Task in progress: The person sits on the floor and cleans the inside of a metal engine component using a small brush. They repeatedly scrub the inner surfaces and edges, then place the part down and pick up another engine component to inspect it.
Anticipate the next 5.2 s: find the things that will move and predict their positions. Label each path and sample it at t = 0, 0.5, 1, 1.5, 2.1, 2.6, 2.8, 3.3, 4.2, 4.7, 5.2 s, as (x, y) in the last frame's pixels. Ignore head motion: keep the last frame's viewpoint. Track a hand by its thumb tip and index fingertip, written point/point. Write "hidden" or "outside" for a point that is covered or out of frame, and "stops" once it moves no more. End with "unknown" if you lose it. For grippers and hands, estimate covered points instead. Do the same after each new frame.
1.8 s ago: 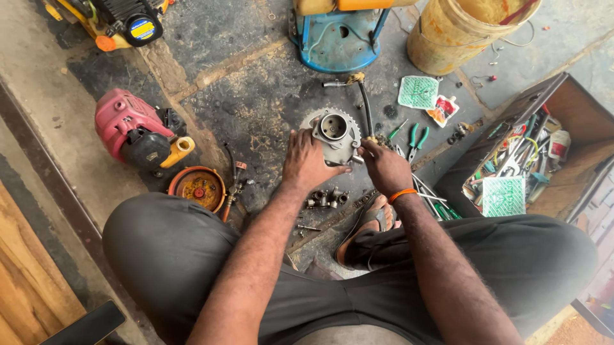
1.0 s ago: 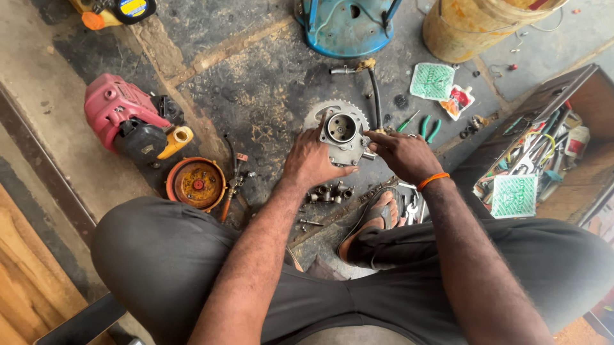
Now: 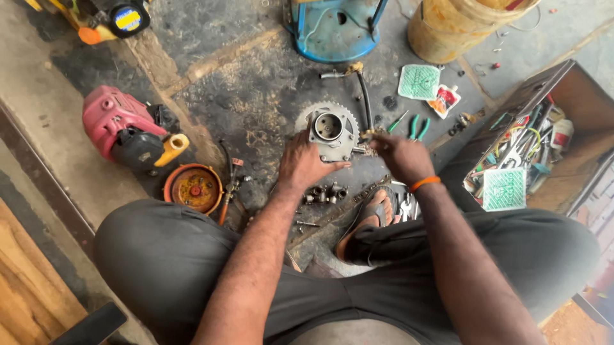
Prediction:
left hand: (347, 169)/(315, 120) (351, 165)/(310, 114) (351, 166)/(308, 116) (346, 167)/(312, 120) (306, 156)/(286, 127) (315, 114)/(304, 98) (318, 115)/(314, 109) (316, 124)/(307, 127) (303, 125)/(266, 98) (316, 141)/(304, 123) (306, 152)/(300, 135)
right hand: (371, 147)/(371, 140) (359, 159)/(359, 152) (356, 162)/(359, 153) (367, 155)/(370, 145) (374, 149)/(379, 142) (310, 294)/(300, 260) (304, 300)/(292, 265) (281, 303)/(270, 262) (327, 140)/(348, 114) (327, 138)/(354, 118) (329, 140)/(351, 119)

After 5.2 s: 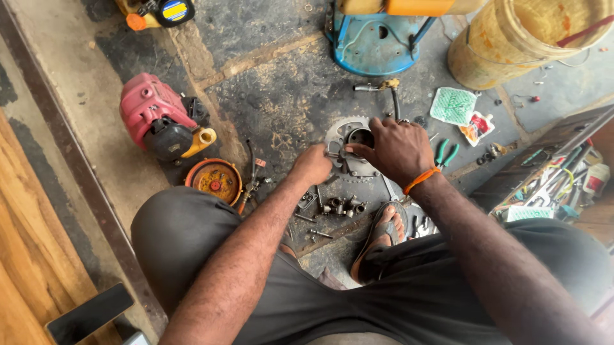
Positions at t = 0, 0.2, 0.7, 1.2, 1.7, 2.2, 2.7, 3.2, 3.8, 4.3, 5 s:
left hand: (327, 162)/(323, 144) (334, 162)/(327, 148) (334, 164)/(327, 149) (335, 163)/(327, 147) (334, 161)/(326, 149) (333, 155)/(325, 141) (369, 158)/(346, 111) (359, 151)/(338, 118) (339, 110)/(321, 98) (367, 114)/(339, 91) (355, 162)/(359, 121)
right hand: (354, 156)/(379, 138) (350, 159)/(360, 129) (351, 151)/(382, 140) (345, 158)/(367, 125) (348, 151)/(382, 142) (344, 150)/(368, 132) (375, 141)/(394, 143) (412, 154)/(421, 152) (321, 212)/(316, 210) (302, 215)/(296, 214) (383, 197)/(379, 194)

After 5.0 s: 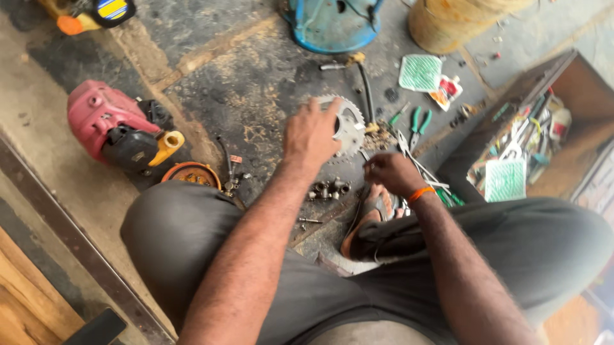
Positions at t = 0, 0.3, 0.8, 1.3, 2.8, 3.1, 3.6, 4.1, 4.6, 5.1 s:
grey metal pump housing: (338, 127) (329, 130) (322, 133) (325, 133) stops
left hand: (335, 142)/(333, 100) (339, 144)/(307, 103) (327, 146)/(295, 105) stops
right hand: (368, 173)/(364, 171) (363, 149)/(356, 148) (350, 148)/(349, 145) (349, 150)/(351, 146) (352, 143)/(345, 153) (353, 142)/(346, 154) stops

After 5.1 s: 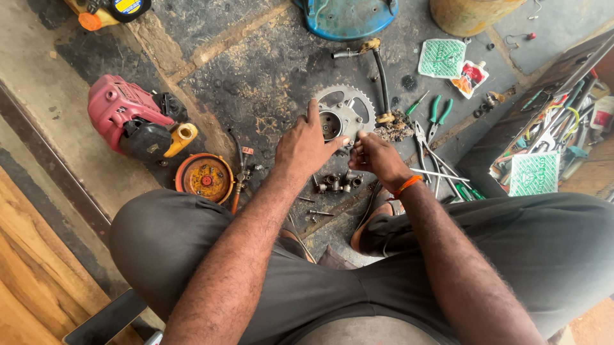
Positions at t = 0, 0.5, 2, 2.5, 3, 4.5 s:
small steel spanner: hidden hidden hidden (366, 154) (366, 154) (598, 54)
left hand: (345, 139)/(307, 98) (344, 138)/(306, 99) (222, 102)/(223, 81) unknown
right hand: (364, 133)/(359, 149) (363, 135)/(360, 149) (385, 240)/(385, 223) (418, 198)/(420, 198) (398, 183)/(400, 182) outside

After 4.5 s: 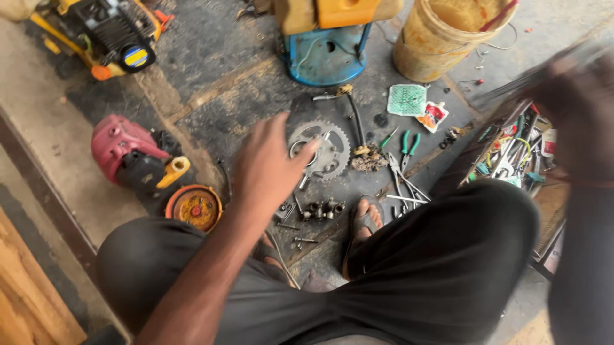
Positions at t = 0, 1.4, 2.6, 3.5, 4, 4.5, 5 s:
grey metal pump housing: (307, 153) (324, 157) stops
small steel spanner: (513, 88) (348, 166) (350, 161) (364, 157) (350, 163) (347, 162) (343, 160)
left hand: (313, 145)/(277, 113) (343, 141)/(316, 132) (335, 151)/(318, 143) (334, 146)/(315, 138) (336, 145)/(317, 138) (337, 146)/(318, 139) (338, 153)/(317, 141)
right hand: (554, 74)/(543, 77) (357, 172)/(354, 165) (356, 107)/(362, 131) (378, 145)/(369, 146) (361, 158)/(360, 161) (358, 159)/(358, 161) (348, 141)/(357, 158)

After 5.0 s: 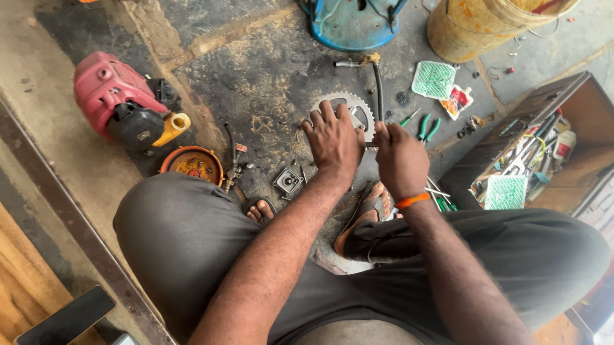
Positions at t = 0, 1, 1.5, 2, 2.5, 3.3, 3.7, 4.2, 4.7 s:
grey metal pump housing: (339, 129) (333, 138) (335, 140) (333, 137) (335, 127) (334, 124) (333, 118) (344, 105) (344, 123)
small steel spanner: (372, 145) (368, 139) (367, 142) (364, 140) (389, 140) (378, 166) (374, 162) (374, 162) hidden
left hand: (358, 132)/(337, 116) (354, 142)/(336, 126) (354, 145)/(338, 131) (349, 141)/(337, 129) (371, 121)/(338, 100) (346, 140)/(322, 95) (338, 134)/(317, 100) (344, 123)/(330, 86) (338, 148)/(367, 138)
right hand: (378, 123)/(381, 142) (386, 83)/(384, 110) (382, 86)/(382, 112) (378, 81)/(376, 105) (428, 85)/(417, 106) (383, 156)/(380, 156) (400, 111)/(391, 114) (406, 104)/(378, 130) (367, 114)/(349, 125)

